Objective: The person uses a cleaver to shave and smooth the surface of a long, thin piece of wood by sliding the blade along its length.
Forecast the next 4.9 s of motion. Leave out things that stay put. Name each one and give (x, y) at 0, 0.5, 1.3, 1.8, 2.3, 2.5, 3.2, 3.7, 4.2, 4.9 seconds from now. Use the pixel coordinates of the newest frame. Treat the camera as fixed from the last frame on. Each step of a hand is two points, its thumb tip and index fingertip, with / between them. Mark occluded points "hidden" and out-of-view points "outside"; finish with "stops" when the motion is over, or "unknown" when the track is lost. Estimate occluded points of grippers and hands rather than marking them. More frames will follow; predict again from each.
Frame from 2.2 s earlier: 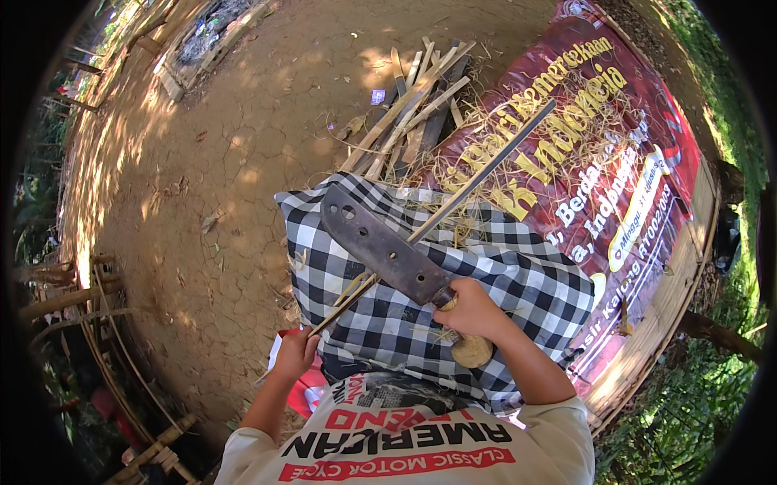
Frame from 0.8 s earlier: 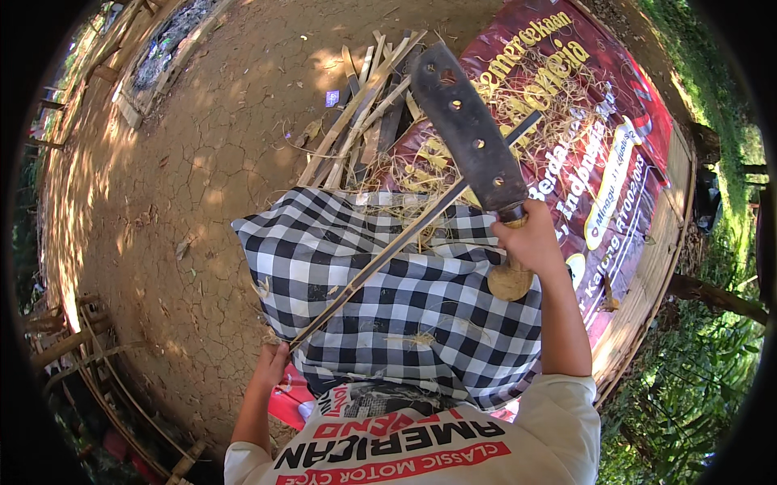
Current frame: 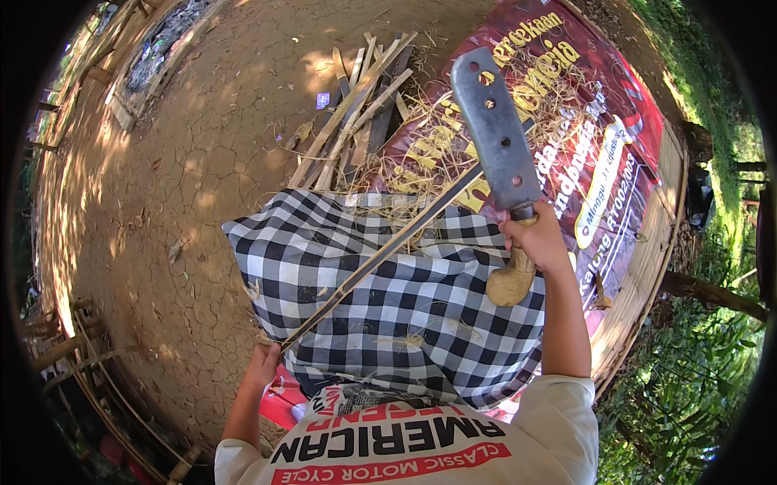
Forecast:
cleaver with holes and wooden handle: (507, 167) (480, 177) (489, 178) (452, 199) (455, 186) (398, 230) (372, 260) (365, 264) (453, 220) (347, 270)
long thin bamboo strip: (387, 251) (379, 253) (381, 245) (376, 243) (381, 241) (378, 244) (380, 245) (384, 238) (372, 251) (354, 238)
left hand: (274, 341)/(274, 364) (275, 342)/(274, 365) (274, 342)/(274, 366) (275, 343)/(273, 365) (279, 340)/(279, 363) (279, 340)/(279, 364) (282, 342)/(281, 365) (281, 343)/(280, 365) (284, 350)/(281, 361) (283, 355)/(282, 363)
right hand: (500, 228)/(505, 223) (485, 232)/(490, 227) (484, 239)/(489, 233) (473, 251)/(478, 244) (457, 256)/(462, 250) (435, 279)/(439, 269) (418, 298)/(424, 285) (409, 308)/(417, 296) (450, 292)/(462, 269) (403, 288)/(401, 261)

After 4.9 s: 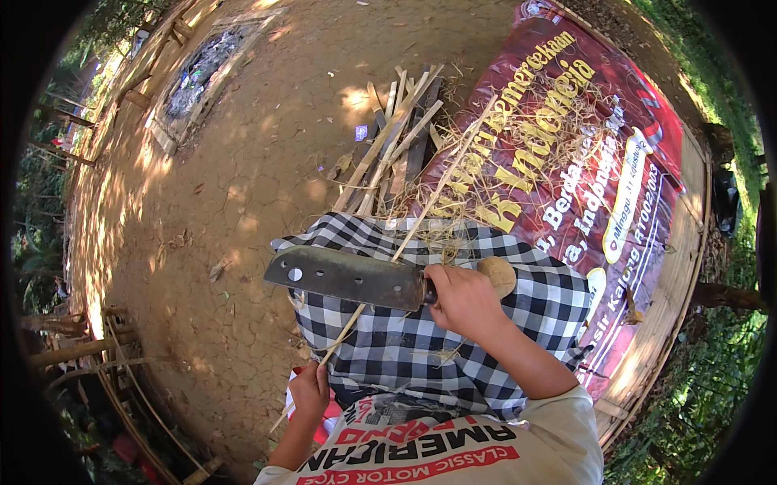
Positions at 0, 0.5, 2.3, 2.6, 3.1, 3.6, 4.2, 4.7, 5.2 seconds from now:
cleaver with holes and wooden handle: (386, 284) (396, 277) (552, 166) (428, 233) (394, 269) (466, 187) (612, 165) (423, 252) (411, 241)
right hand: (438, 301)/(436, 276) (446, 280)/(445, 271) (552, 212)/(559, 210) (483, 261)/(489, 248) (444, 278)/(442, 265) (506, 208)/(511, 199) (614, 190)/(619, 194) (472, 277)/(478, 264) (453, 263)/(459, 252)

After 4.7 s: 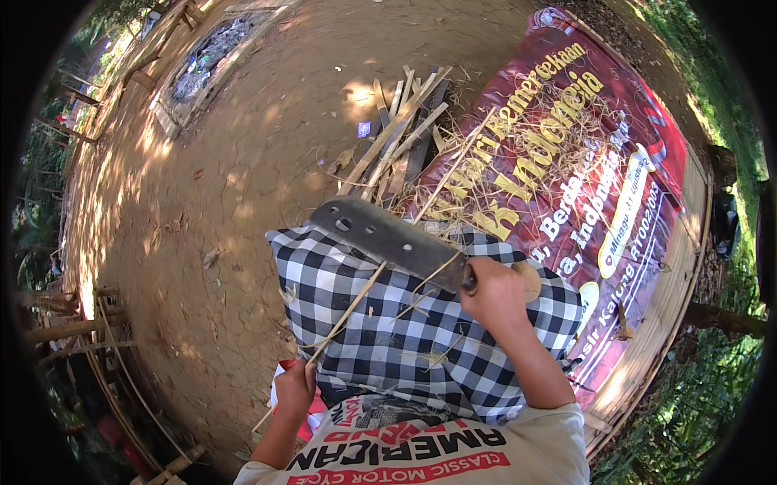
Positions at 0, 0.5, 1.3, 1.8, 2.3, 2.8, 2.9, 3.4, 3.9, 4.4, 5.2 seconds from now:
cleaver with holes and wooden handle: (420, 255) (408, 243) (425, 224) (475, 189) (623, 181) (520, 188) (452, 213) (393, 257) (544, 168) (458, 206) (486, 162)
right hand: (467, 283)/(474, 271) (449, 268)/(456, 258) (473, 240)/(476, 232) (514, 207)/(518, 200) (623, 217)/(630, 219) (536, 235)/(547, 230) (492, 247)/(501, 237) (439, 272)/(443, 261) (559, 202)/(564, 199) (498, 251)/(503, 238) (516, 199)/(520, 191)

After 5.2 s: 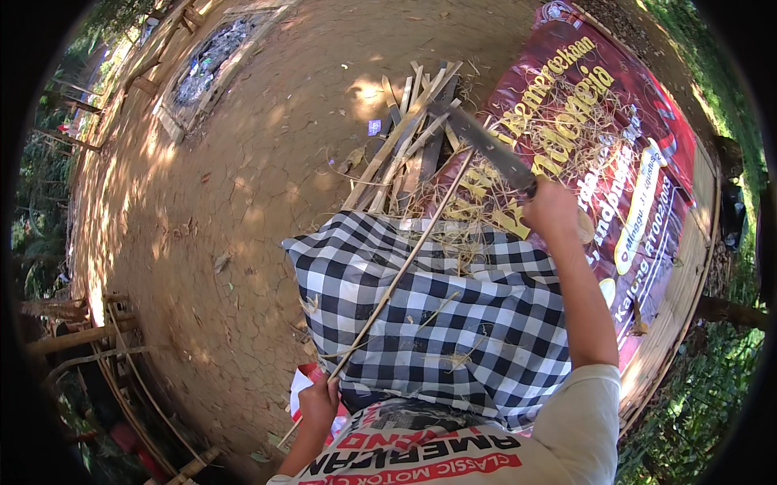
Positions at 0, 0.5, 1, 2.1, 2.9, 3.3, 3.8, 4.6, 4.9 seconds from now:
cleaver with holes and wooden handle: (504, 161) (583, 196) (414, 287) (536, 180) (617, 188) (564, 158) (421, 278) (450, 230) (462, 219)
long thin bamboo strip: (399, 274) (412, 279) (408, 268) (411, 285) (402, 259) (391, 284) (394, 270) stops
right hand: (534, 198)/(538, 190) (587, 247)/(594, 236) (457, 297)/(463, 283) (557, 210)/(565, 205) (600, 206)/(600, 211) (560, 204)/(568, 201) (465, 281)/(466, 272) (489, 253)/(495, 238) (503, 231)/(509, 220)

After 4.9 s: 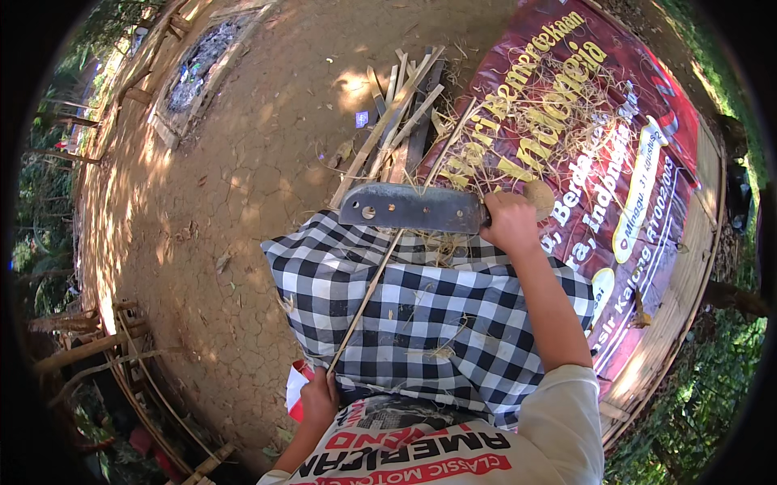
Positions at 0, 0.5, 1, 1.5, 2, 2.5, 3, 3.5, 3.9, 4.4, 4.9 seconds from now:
cleaver with holes and wooden handle: (442, 210) (576, 152) (371, 243) (388, 235) (577, 147) (400, 214) (556, 110) (531, 131) (515, 121) (569, 139) (378, 273)
long thin bamboo strip: (380, 269) (359, 260) (372, 246) (371, 250) (381, 238) (374, 239) (383, 235) (380, 237) (385, 247) (381, 250) (379, 251)
left hand: (333, 375)/(327, 380) (326, 369)/(323, 371) (325, 363)/(321, 363) (327, 362)/(323, 365) (326, 357)/(324, 358) (322, 355)/(319, 356) stops
right hand: (485, 220)/(491, 209) (571, 184)/(579, 186) (420, 254)/(426, 241) (437, 243)/(440, 226) (575, 185)/(581, 187) (449, 231)/(457, 219) (570, 144)/(577, 145) (540, 184)/(546, 179) (534, 166)/(542, 163) (555, 175)/(561, 177) (421, 285)/(424, 268)

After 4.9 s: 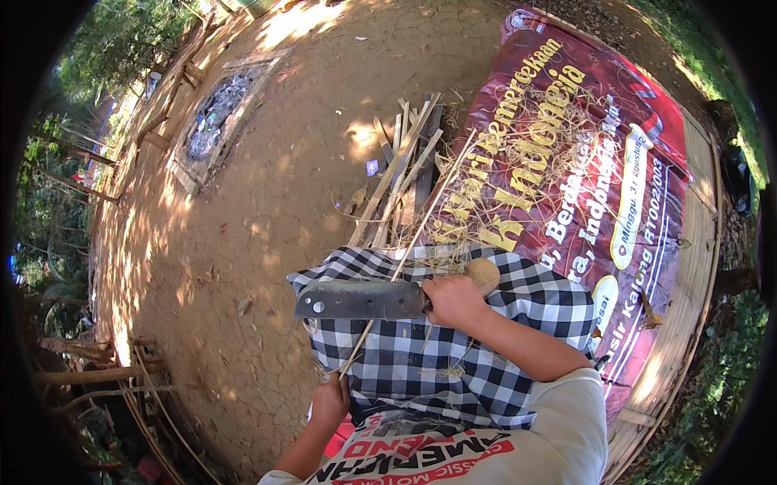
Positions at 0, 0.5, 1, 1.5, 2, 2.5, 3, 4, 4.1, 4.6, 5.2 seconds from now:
cleaver with holes and wooden handle: (391, 299) (412, 288) (602, 190) (414, 267) (546, 158) (483, 166) (477, 201) (489, 219) (499, 226) (512, 227) (496, 249)
long thin bamboo strip: (392, 284) (395, 281) (405, 270) (397, 273) (399, 262) (396, 262) (408, 272) (418, 283) (422, 286) (427, 290) (420, 295)
right hand: (431, 308)/(432, 293) (451, 287)/(453, 273) (598, 219)/(602, 224) (456, 274)/(459, 260) (552, 192)/(557, 190) (495, 215)/(498, 211) (478, 240)/(483, 242) (499, 265)/(507, 262) (505, 271)/(512, 267) (513, 275)/(519, 272) (505, 288)/(511, 281)

